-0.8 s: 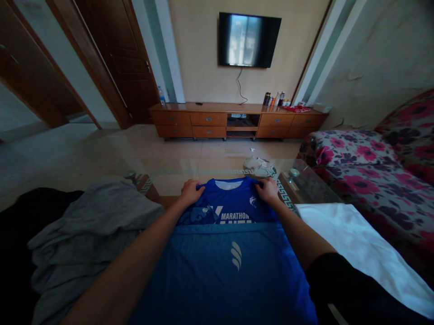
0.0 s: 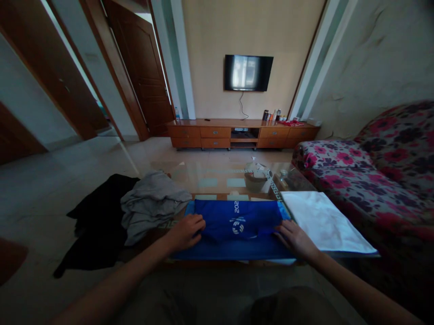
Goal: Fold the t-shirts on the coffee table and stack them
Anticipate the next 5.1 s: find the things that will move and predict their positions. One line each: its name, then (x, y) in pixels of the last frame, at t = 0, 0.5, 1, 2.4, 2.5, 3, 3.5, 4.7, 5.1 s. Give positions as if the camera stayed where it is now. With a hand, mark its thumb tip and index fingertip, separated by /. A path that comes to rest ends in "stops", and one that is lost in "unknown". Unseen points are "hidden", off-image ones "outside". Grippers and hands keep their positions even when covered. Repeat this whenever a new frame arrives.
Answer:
left hand: (198, 233)/(202, 231) (207, 251)/(212, 248) (198, 210)/(196, 211) (196, 203)/(196, 208) (197, 203)/(196, 204) (229, 228)/(227, 211) (228, 218)/(224, 205) (215, 211)/(206, 199) (218, 213)/(215, 200)
right hand: (278, 234)/(274, 232) (273, 251)/(262, 248) (278, 211)/(278, 211) (282, 212)/(279, 203) (282, 212)/(278, 203) (254, 230)/(255, 213) (250, 218)/(257, 204) (259, 211)/(265, 202) (260, 212)/(267, 202)

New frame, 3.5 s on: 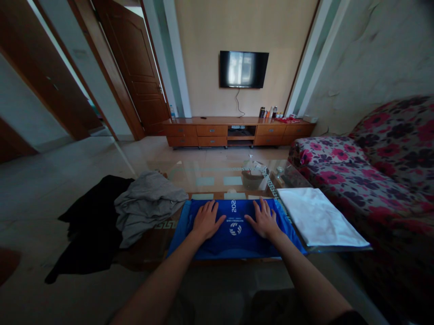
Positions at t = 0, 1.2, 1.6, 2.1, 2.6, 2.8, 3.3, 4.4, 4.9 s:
blue marathon t-shirt: (235, 228) (235, 228) (236, 228) (236, 225) (235, 226) (234, 226) (235, 226) (236, 224) (244, 224)
left hand: (224, 217)/(220, 203) (211, 209)/(202, 197) (214, 212)/(211, 198) (217, 215)/(217, 203) (227, 233)/(229, 214) (230, 239)/(233, 220) (206, 219)/(204, 206) (192, 220)/(188, 221) (202, 215)/(204, 209)
right hand: (246, 215)/(253, 201) (255, 208)/(261, 199) (256, 209)/(263, 199) (254, 212)/(260, 200) (244, 225)/(249, 208) (239, 231)/(243, 213) unknown

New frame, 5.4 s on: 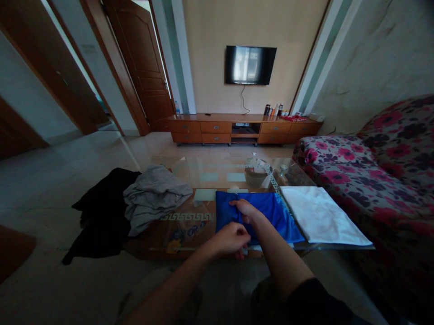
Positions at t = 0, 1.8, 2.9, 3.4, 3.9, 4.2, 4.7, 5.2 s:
blue marathon t-shirt: (259, 218) (256, 214) (256, 218) (255, 224) (245, 213) (240, 211) (237, 204) (235, 181)
left hand: (252, 241)/(250, 240) (272, 227)/(271, 225) (247, 237)/(247, 218) (244, 249)/(245, 229) unknown

